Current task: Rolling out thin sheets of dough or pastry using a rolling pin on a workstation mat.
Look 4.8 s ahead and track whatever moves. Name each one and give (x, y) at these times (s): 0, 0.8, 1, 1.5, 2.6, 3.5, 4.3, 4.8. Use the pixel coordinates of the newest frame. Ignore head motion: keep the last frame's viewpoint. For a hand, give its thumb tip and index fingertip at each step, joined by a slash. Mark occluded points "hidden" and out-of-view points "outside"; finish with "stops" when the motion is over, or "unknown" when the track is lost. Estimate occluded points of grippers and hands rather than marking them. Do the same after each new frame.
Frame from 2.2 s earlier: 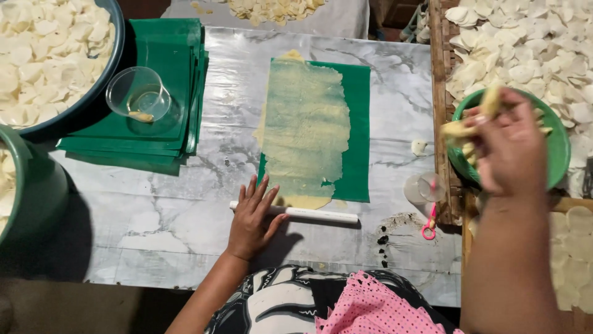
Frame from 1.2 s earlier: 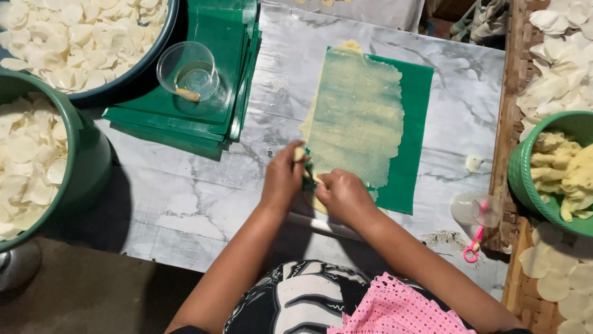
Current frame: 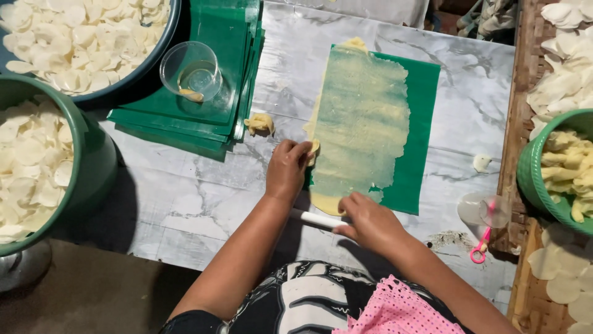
white rolling pin: (330, 224) (331, 161) (329, 157) (328, 155) (325, 169) (330, 149) (337, 174) (326, 142)
left hand: (312, 155)/(309, 148) (302, 132)/(297, 111) (302, 130)/(295, 105) (307, 129)/(302, 103) (302, 157)/(297, 132) (312, 111)/(303, 88) (301, 176)/(300, 146) (308, 135)/(302, 108)
right hand: (336, 231)/(344, 214) (334, 156)/(342, 132) (336, 143)/(358, 121) (340, 143)/(357, 120) (334, 165)/(352, 142) (340, 120)/(359, 98) (350, 184)/(344, 170) (330, 162)/(351, 132)

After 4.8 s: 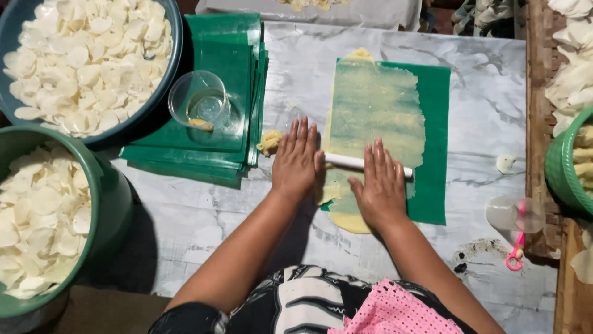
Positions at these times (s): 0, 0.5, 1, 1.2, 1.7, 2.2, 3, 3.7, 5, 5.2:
white rolling pin: (347, 161) (346, 163) (350, 174) (348, 171) (346, 180) (345, 197) (346, 184) (345, 193) (345, 171) (347, 167)
left hand: (323, 152)/(314, 125) (324, 160)/(315, 135) (321, 158)/(311, 131) (318, 155)/(309, 130) (314, 164)/(309, 149) (315, 180)/(309, 153) (320, 161)/(309, 136) (321, 183)/(313, 156) (327, 144)/(318, 117) (324, 139)/(317, 113)
right hand: (348, 179)/(367, 146) (353, 178)/(369, 148) (358, 166)/(375, 141) (358, 168)/(375, 143) (362, 177)/(373, 159) (360, 192)/(371, 166) (361, 163)/(375, 135) (362, 184)/(375, 156) (366, 180)/(368, 165) (368, 146)/(379, 126)

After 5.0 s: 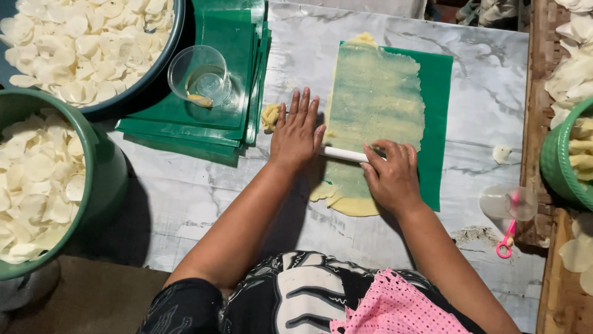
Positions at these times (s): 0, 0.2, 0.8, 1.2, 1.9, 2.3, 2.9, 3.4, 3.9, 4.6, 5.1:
white rolling pin: (341, 154) (343, 151) (339, 191) (338, 181) (339, 150) (340, 156) (341, 140) (370, 152) (463, 157) (518, 136) (419, 166)
larger lump of yellow dough: (271, 116) (271, 116) (271, 116) (271, 116) (271, 116) (271, 116) (271, 116) (335, 135) (394, 153) (406, 157) (415, 160)
left hand: (324, 126)/(317, 99) (322, 121)/(315, 94) (309, 200)/(306, 170) (315, 174)/(307, 145) (322, 116)/(312, 89) (320, 150)/(306, 122) (332, 131)/(320, 106) (278, 111)/(278, 102) (399, 160)/(398, 149) (437, 150)/(422, 117) (399, 146)/(385, 120)
right hand: (362, 164)/(364, 149) (365, 130)/(377, 111) (358, 210)/(361, 185) (346, 191)/(366, 160) (354, 121)/(371, 96) (334, 176)/(350, 144) (339, 134)/(354, 105) (390, 186)/(395, 166) (462, 199)/(475, 184) (532, 188)/(541, 171) (429, 169)/(435, 150)

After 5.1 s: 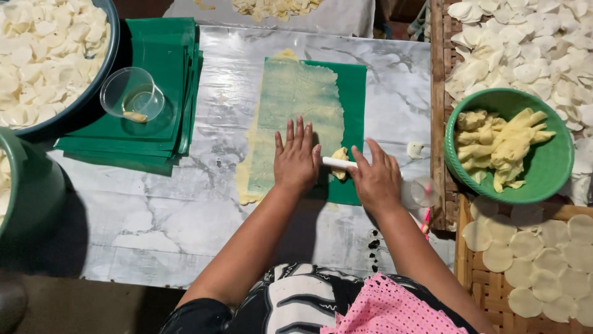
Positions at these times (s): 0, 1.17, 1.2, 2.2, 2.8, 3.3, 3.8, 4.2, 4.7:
white rolling pin: (341, 164) (337, 160) (338, 159) (335, 174) (333, 167) (329, 178) (327, 186) (332, 175) (326, 195)
left hand: (321, 147)/(310, 124) (316, 129)/(307, 103) (317, 127)/(306, 102) (310, 159)/(301, 137) (307, 137)/(299, 111) (303, 158)/(295, 133) (300, 169)/(292, 144) (306, 149)/(297, 124) (302, 185)/(295, 161)
right hand: (348, 166)/(353, 149) (358, 144)/(370, 134) (357, 140)/(371, 125) (352, 181)/(359, 156) (346, 159)/(356, 135) (338, 187)/(356, 158) (336, 204)/(354, 173) (348, 163)/(364, 140) (355, 210)/(349, 195)

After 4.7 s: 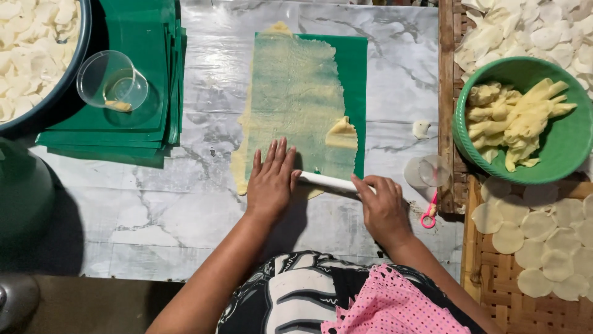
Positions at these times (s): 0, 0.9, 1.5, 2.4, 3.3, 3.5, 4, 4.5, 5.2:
white rolling pin: (328, 182) (329, 153) (324, 163) (321, 154) (323, 157) (325, 136) (328, 136) (336, 119) (335, 124)
left hand: (302, 172)/(294, 146) (310, 117)/(298, 90) (297, 125)/(283, 99) (292, 117)/(276, 94) (315, 144)/(306, 116) (315, 99)/(302, 74) (307, 118)/(298, 93) (316, 100)/(308, 74) (312, 111)/(301, 86)
right hand: (359, 196)/(352, 180) (349, 143)/(368, 119) (352, 146)/(365, 121) (345, 128)/(358, 101) (348, 153)/(371, 127) (350, 114)/(368, 88) (349, 148)/(352, 135) (351, 127)/(370, 98) (365, 113)/(373, 119)

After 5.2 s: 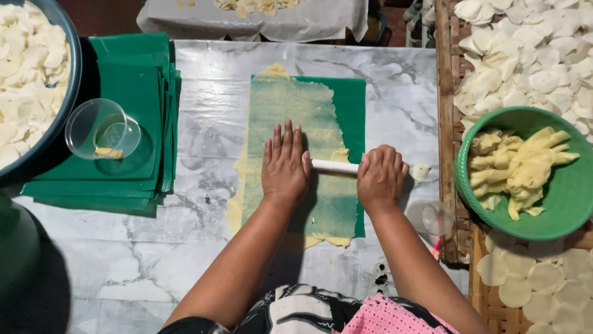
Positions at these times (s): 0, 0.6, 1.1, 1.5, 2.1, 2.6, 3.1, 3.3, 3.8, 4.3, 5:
white rolling pin: (334, 166) (330, 177) (332, 153) (330, 164) (327, 169) (326, 171) (322, 191) (323, 190) (324, 224) (328, 169) (326, 145)
left hand: (309, 154)/(298, 127) (306, 175)/(297, 148) (308, 127)/(295, 102) (303, 146)/(291, 122) (299, 157)/(287, 130) (293, 131)/(273, 107) (289, 179)/(277, 152) (292, 149)/(273, 120) (294, 225)/(283, 194) (301, 132)/(286, 107) (310, 125)/(299, 102)
right hand: (363, 156)/(372, 161) (353, 184)/(370, 160) (354, 129)/(372, 106) (352, 151)/(369, 129) (351, 162)/(366, 136) (353, 137)/(372, 112) (348, 187)/(365, 161) (352, 159)/(368, 133) (351, 228)/(362, 199) (348, 130)/(369, 105) (342, 129)/(360, 105)

